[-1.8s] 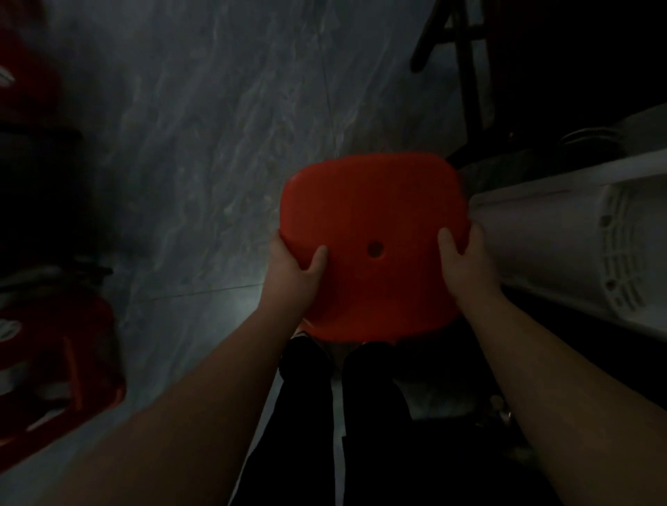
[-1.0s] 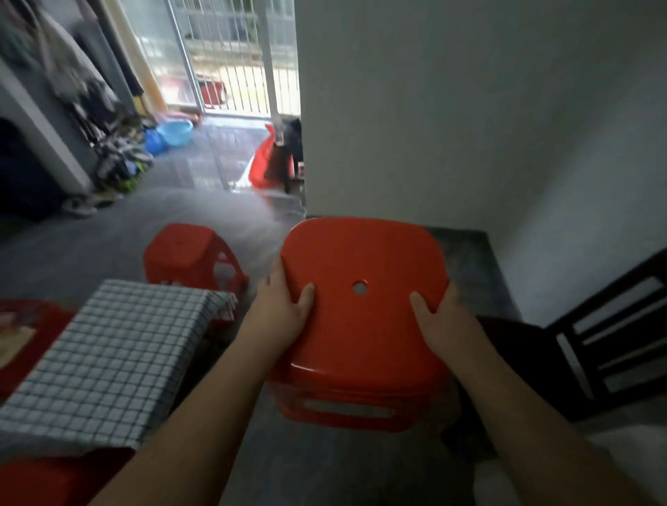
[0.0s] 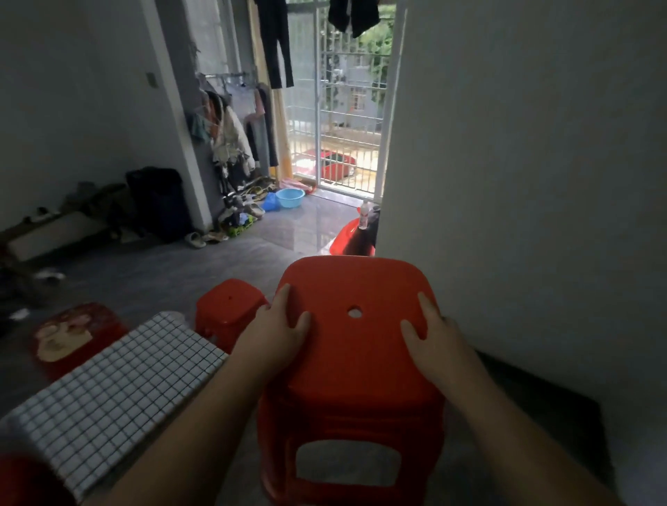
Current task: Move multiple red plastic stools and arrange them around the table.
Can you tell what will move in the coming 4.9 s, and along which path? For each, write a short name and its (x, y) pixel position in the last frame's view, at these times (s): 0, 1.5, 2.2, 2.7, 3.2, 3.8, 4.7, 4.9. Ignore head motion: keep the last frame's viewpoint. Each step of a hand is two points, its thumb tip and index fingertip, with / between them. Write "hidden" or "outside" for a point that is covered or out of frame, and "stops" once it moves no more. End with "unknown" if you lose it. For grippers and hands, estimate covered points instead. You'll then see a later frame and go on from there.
plain red plastic stool: (354, 349) (213, 445) (232, 473) (231, 480) (226, 476) (253, 504) outside outside
left hand: (309, 311)/(286, 279) (171, 423)/(129, 428) (201, 473)/(163, 477) (205, 478)/(164, 495) (212, 485)/(181, 500) outside outside outside
right hand: (403, 317)/(424, 288) (216, 376)/(213, 354) (233, 426)/(228, 407) (238, 434)/(241, 405) (242, 448)/(250, 411) (270, 474)/(274, 432) (283, 482)/(286, 442) (277, 472)/(276, 441)

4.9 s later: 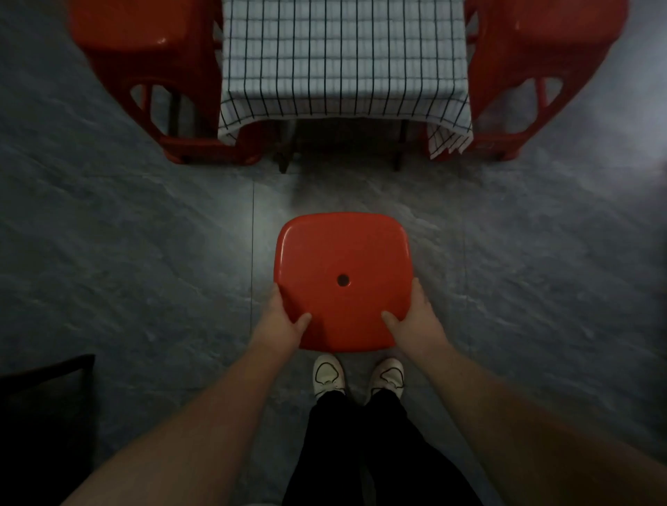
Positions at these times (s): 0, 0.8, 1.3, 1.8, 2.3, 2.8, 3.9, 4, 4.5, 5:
plain red plastic stool: (344, 281) (358, 270) stops

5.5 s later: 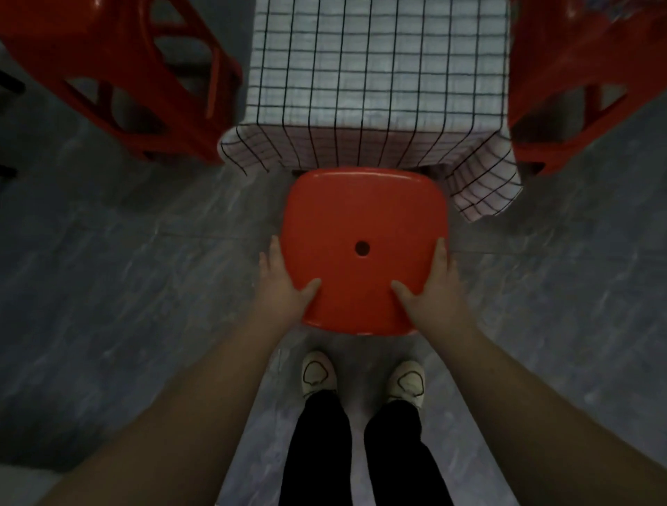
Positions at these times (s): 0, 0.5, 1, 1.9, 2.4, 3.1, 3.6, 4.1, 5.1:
plain red plastic stool: (363, 250) (363, 275) (352, 350) (362, 358) stops
left hand: (322, 280)/(275, 235) (313, 319)/(273, 267) (297, 416)/(261, 367) outside/(215, 435) unknown
right hand: (390, 282)/(442, 234) (387, 321)/(433, 272) (375, 419)/(417, 369) outside/(467, 458) unknown

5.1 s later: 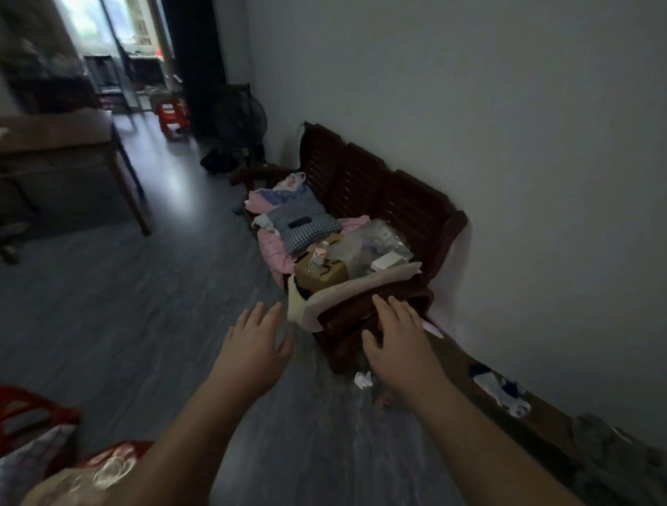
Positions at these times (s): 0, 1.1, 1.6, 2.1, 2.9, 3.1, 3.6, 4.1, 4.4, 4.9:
red stool with floral printed seat: (92, 478) (92, 478) (92, 478) outside outside (152, 491) (200, 478) (203, 479) (184, 483) (184, 483)
left hand: (291, 333)/(277, 298) outside outside outside (127, 503)/outside (152, 483)/outside (197, 468)/(167, 505) (192, 468)/(166, 505) (140, 467)/(112, 504) (107, 375)/(56, 403)
right hand: (365, 327)/(377, 293) outside outside (89, 479)/(60, 472) (123, 460)/(87, 451) (147, 443)/(112, 434) (189, 432)/(158, 427) (184, 426)/(162, 427) (145, 388)/(129, 391) (122, 313)/(91, 312)

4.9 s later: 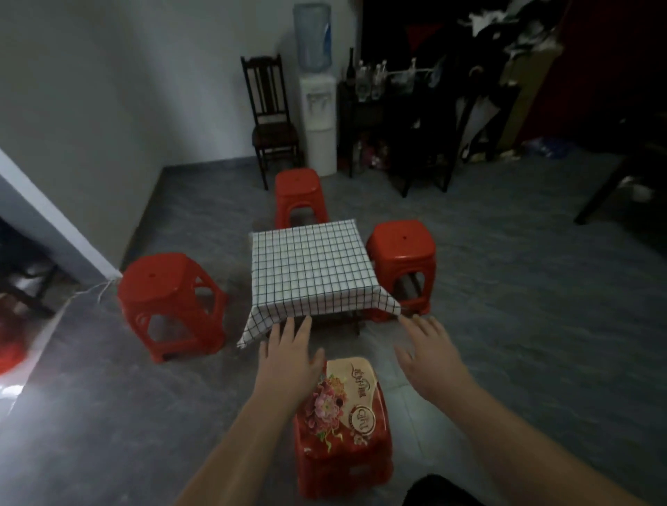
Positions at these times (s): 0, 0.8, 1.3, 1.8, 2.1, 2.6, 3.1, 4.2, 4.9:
plain red plastic stool: (401, 261) (401, 261) (401, 261) (401, 261) (401, 261) (401, 261) (401, 261) (399, 254) (433, 247)
left hand: (320, 343)/(305, 311) (554, 234)/(538, 208) (590, 190)/(577, 171) (563, 132)/(555, 120) (528, 120)/(516, 112) (482, 115)/(463, 114) (443, 153)/(424, 163) (419, 243)/(407, 252) (455, 235)/(443, 244)
right hand: (397, 340)/(403, 310) (615, 238)/(605, 225) (640, 193)/(652, 175) (596, 134)/(606, 122) (562, 116)/(565, 104) (497, 105)/(485, 96) (443, 137)/(424, 138) (408, 228)/(392, 223) (443, 223)/(427, 219)

